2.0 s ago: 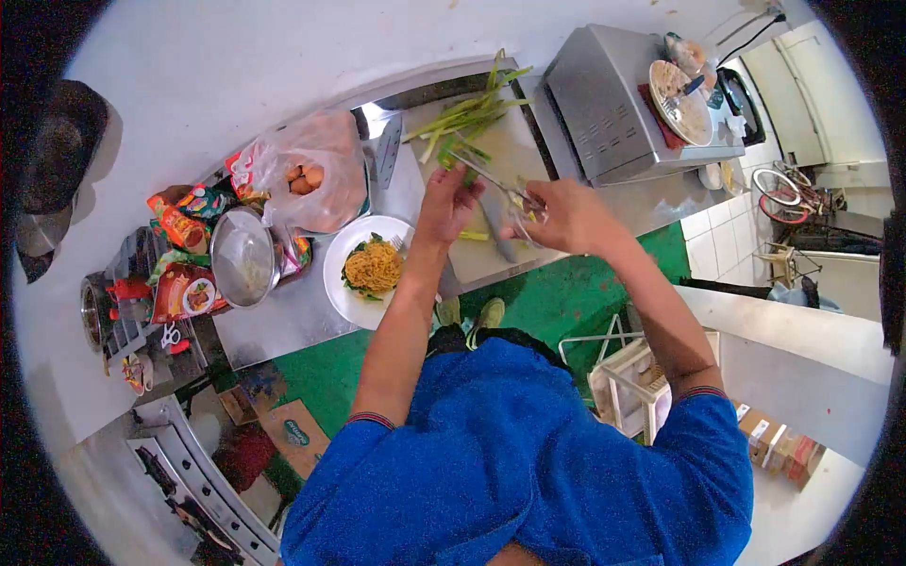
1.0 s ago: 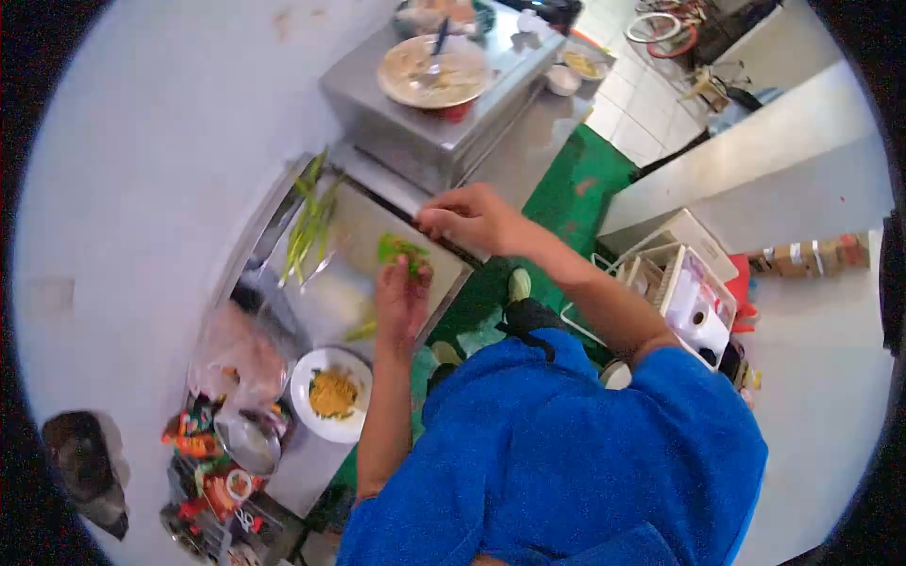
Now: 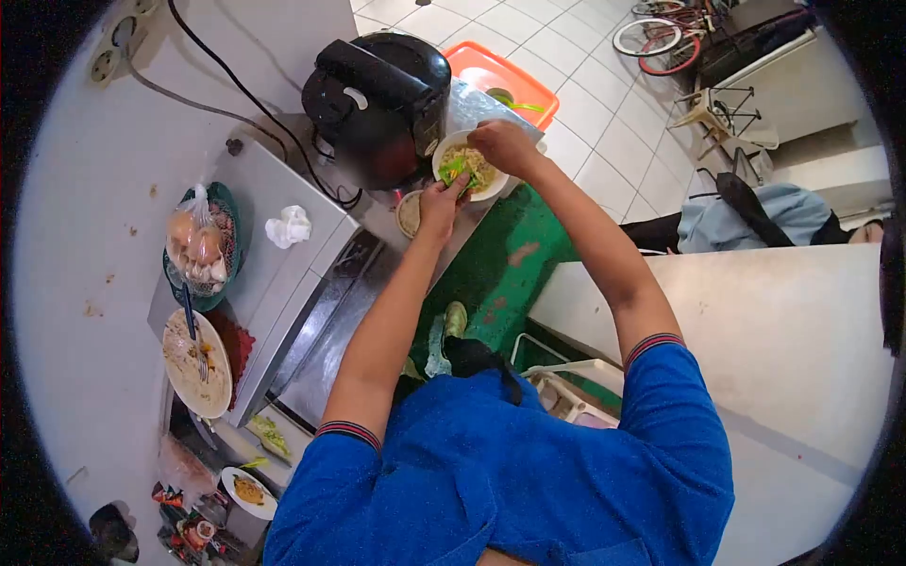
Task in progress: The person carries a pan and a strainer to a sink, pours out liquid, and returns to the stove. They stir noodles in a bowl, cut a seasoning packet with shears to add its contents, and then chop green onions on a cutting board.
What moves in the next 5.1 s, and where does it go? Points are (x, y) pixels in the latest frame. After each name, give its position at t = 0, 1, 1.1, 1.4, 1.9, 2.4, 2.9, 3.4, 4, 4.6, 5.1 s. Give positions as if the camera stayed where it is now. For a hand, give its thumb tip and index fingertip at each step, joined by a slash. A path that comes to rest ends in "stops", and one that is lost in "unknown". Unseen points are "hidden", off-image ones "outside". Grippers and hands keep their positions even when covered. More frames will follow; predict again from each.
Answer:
green seasoning packet: (454, 170) (458, 153) (461, 151) (460, 151) (462, 153) (465, 155) (503, 266) outside outside (648, 553) (728, 442)
left hand: (465, 172)/(464, 169) (462, 161)/(456, 157) (463, 158)/(457, 151) (459, 161)/(453, 149) (455, 165)/(453, 158) (455, 176)/(448, 160) (434, 397)/(435, 384) (457, 553)/(462, 548) outside (623, 550)/(631, 547) (675, 488)/(675, 482)
right hand: (478, 142)/(472, 140) (468, 144)/(469, 141) (473, 139)/(471, 137) (474, 136)/(472, 136) (476, 148)/(473, 144) (489, 146)/(484, 140) (504, 277)/(502, 284) outside outside (643, 556)/(642, 555) (724, 447)/(723, 446)

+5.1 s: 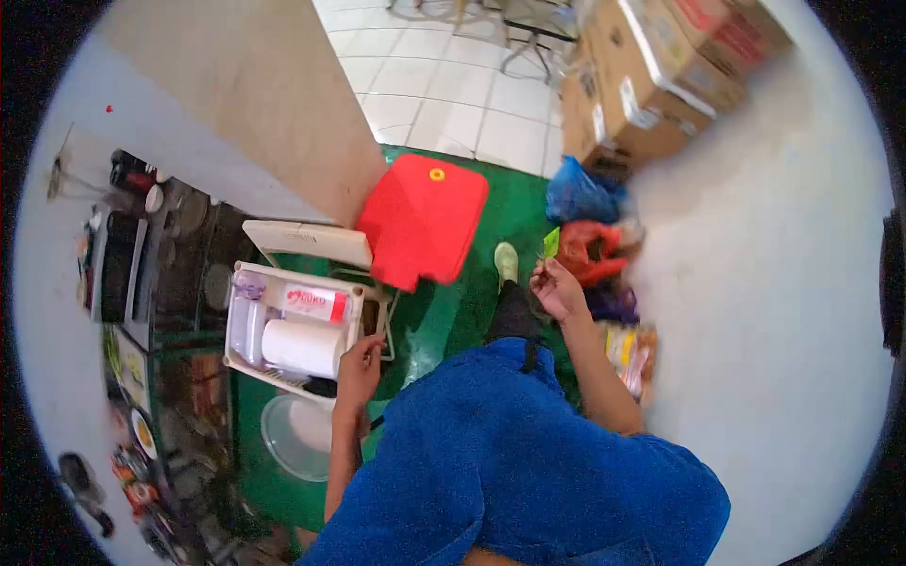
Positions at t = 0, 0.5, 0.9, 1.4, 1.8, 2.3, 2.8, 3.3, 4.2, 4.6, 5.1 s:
green seasoning packet: (551, 243) (519, 129) (482, 123) (456, 132) (448, 150) (453, 156) hidden hidden hidden hidden hidden
left hand: (378, 343)/(381, 333) (423, 298)/(418, 293) (457, 321)/(447, 320) (460, 250)/(450, 257) (481, 290)/(476, 298) (562, 297)/(562, 302) (559, 324)/(555, 327) (561, 349)/(560, 350) (424, 536)/(411, 547) outside (233, 546)/(226, 541)
right hand: (549, 255)/(545, 254) (524, 134)/(524, 137) (485, 126)/(487, 127) (460, 132)/(461, 131) (451, 150)/(450, 148) (442, 164)/(440, 172) (446, 166)/(448, 180) (472, 157)/(476, 149) (345, 540)/(337, 537) outside/(285, 564) (215, 498)/(211, 489)

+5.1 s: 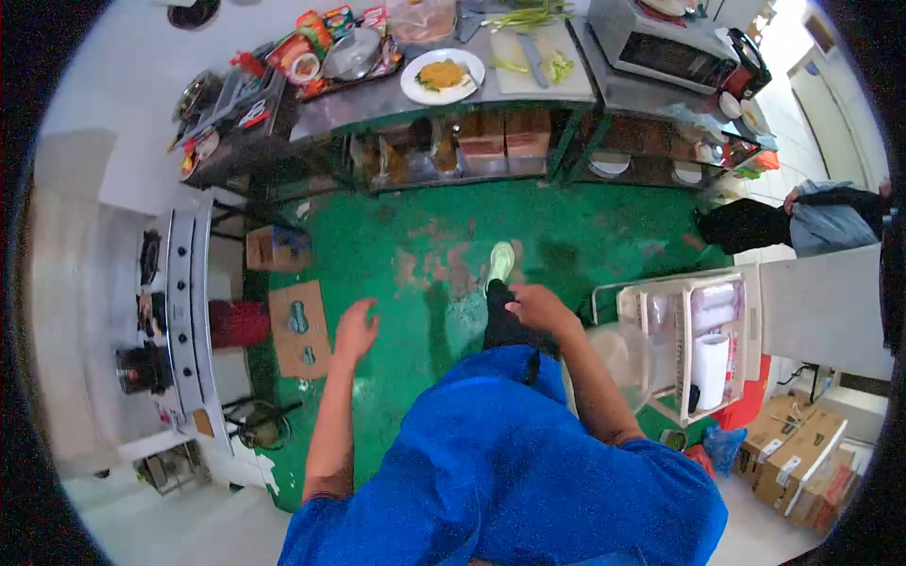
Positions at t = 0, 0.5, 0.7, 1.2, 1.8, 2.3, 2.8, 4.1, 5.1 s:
single green onion stalk: (510, 65) (510, 65) (510, 65) (494, 62) (529, 66) (527, 67) stops
left hand: (375, 316)/(371, 298) (459, 142)/(459, 138) (479, 88)/(480, 85) (515, 63)/(517, 61) (523, 64)/(525, 64) (529, 65)/(528, 65) stops
right hand: (509, 301)/(512, 284) (530, 79)/(535, 79) (531, 70)/(541, 69) (537, 59)/(552, 62) (542, 70)/(545, 75) stops

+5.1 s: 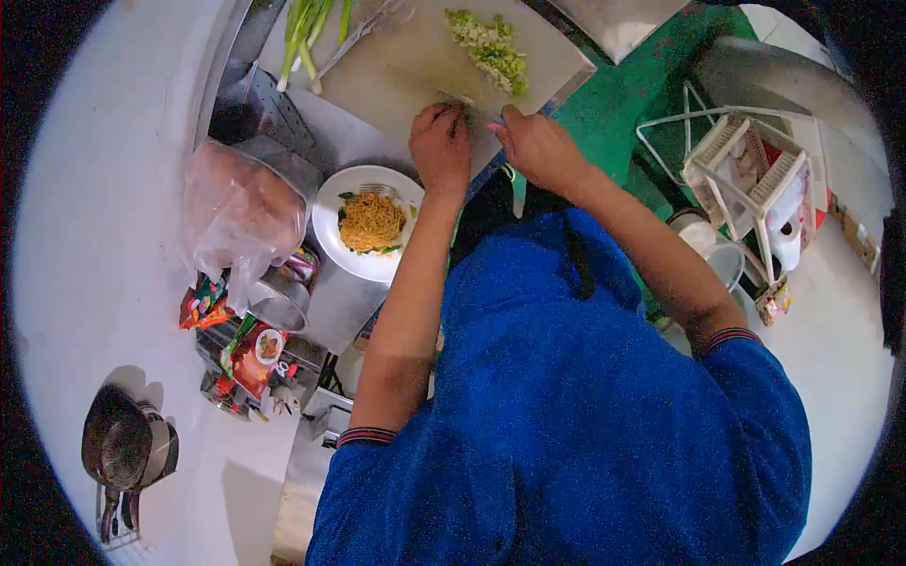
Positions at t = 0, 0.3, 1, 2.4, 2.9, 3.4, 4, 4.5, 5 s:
kitchen knife: (453, 102) (445, 95) (455, 100) (451, 106) (448, 104) (437, 96) (450, 100) (450, 107) (432, 100)
right hand: (494, 123)/(514, 121) (488, 121)/(506, 114) (491, 129)/(512, 123) (493, 129)/(508, 123) (490, 128)/(510, 123) (482, 121)/(501, 115) (487, 125)/(506, 123) (490, 129)/(509, 126) (479, 124)/(489, 111)

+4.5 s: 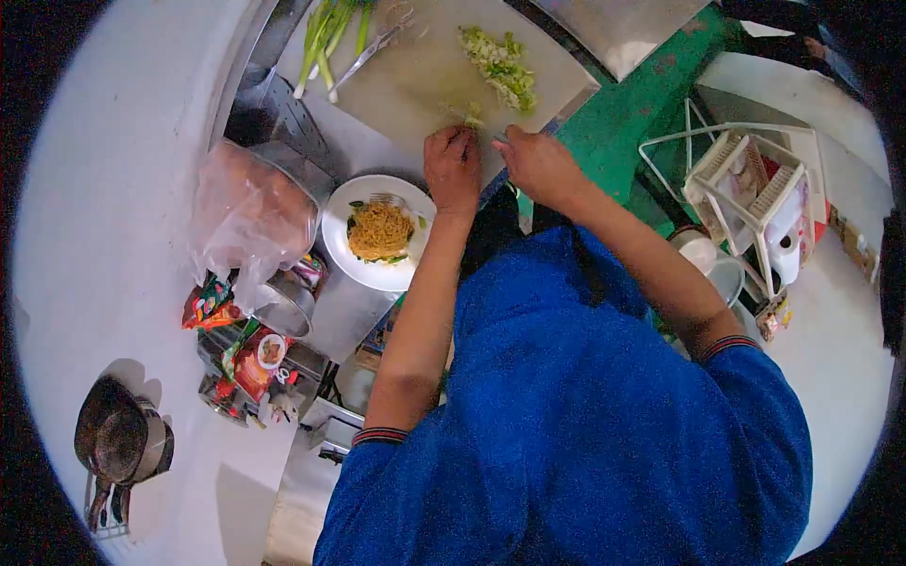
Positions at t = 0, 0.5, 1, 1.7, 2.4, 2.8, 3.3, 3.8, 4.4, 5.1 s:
kitchen knife: (462, 120) (446, 111) (468, 121) (448, 112) (464, 119) (442, 114) (476, 118) (513, 133) (404, 215) (404, 215)
single green onion stalk: (469, 127) (468, 128) (469, 128) (468, 128) (467, 128) (467, 131) (468, 129) (449, 125) (435, 177) (429, 201)
left hand: (472, 138)/(468, 128) (473, 140)/(469, 128) (471, 139)/(466, 128) (470, 139)/(466, 128) (470, 139)/(465, 129) (471, 139)/(466, 128) (472, 139)/(466, 128) (446, 126)/(438, 115) (436, 157)/(424, 137) (416, 167)/(419, 152)
right hand: (499, 142)/(517, 141) (488, 137)/(498, 126) (493, 146)/(511, 140) (490, 140)/(501, 128) (495, 145)/(512, 140) (482, 137)/(494, 129) (507, 132)/(525, 131) (514, 141)/(526, 140) (453, 137)/(452, 115) (433, 117)/(434, 116)

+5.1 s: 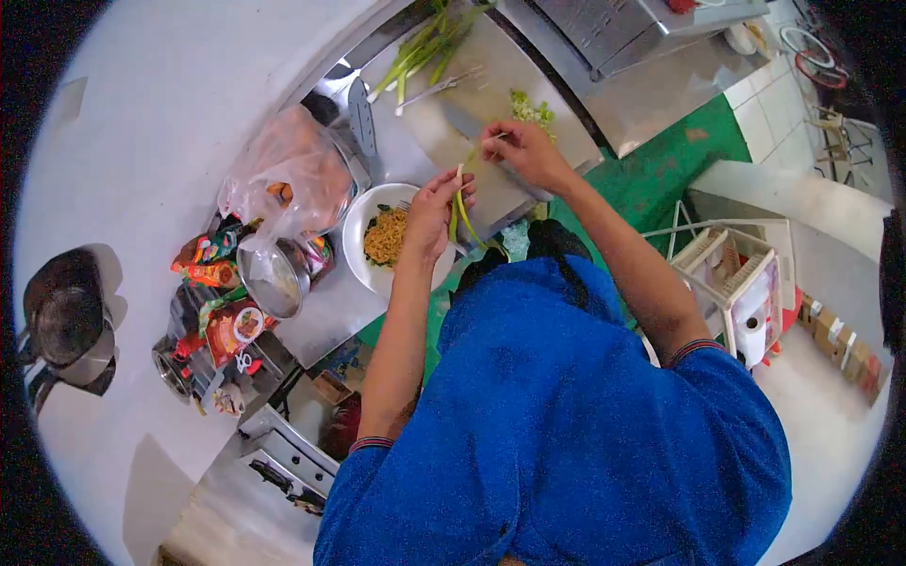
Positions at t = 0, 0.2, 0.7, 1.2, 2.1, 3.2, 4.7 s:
kitchen knife: (481, 139) (481, 139) (481, 139) (504, 141) (516, 162) (540, 143) (524, 118)
single green onion stalk: (459, 207) (454, 202) (470, 201) (470, 195) (454, 180) (506, 159) (506, 161)
strip of green onion peel: (473, 153) (471, 129) (449, 119) (429, 111) stops
left hand: (458, 175)/(462, 168) (446, 177)/(451, 168) (464, 185)/(462, 178) (474, 182)/(466, 176) (463, 163)/(452, 162) (502, 164)/(502, 158) (501, 171)/(505, 159)
right hand: (484, 141)/(483, 141) (480, 118)/(478, 115) (430, 112)/(423, 103) (520, 181)/(525, 162) (526, 175)/(537, 189) (532, 177)/(541, 188) (520, 165)/(530, 170)

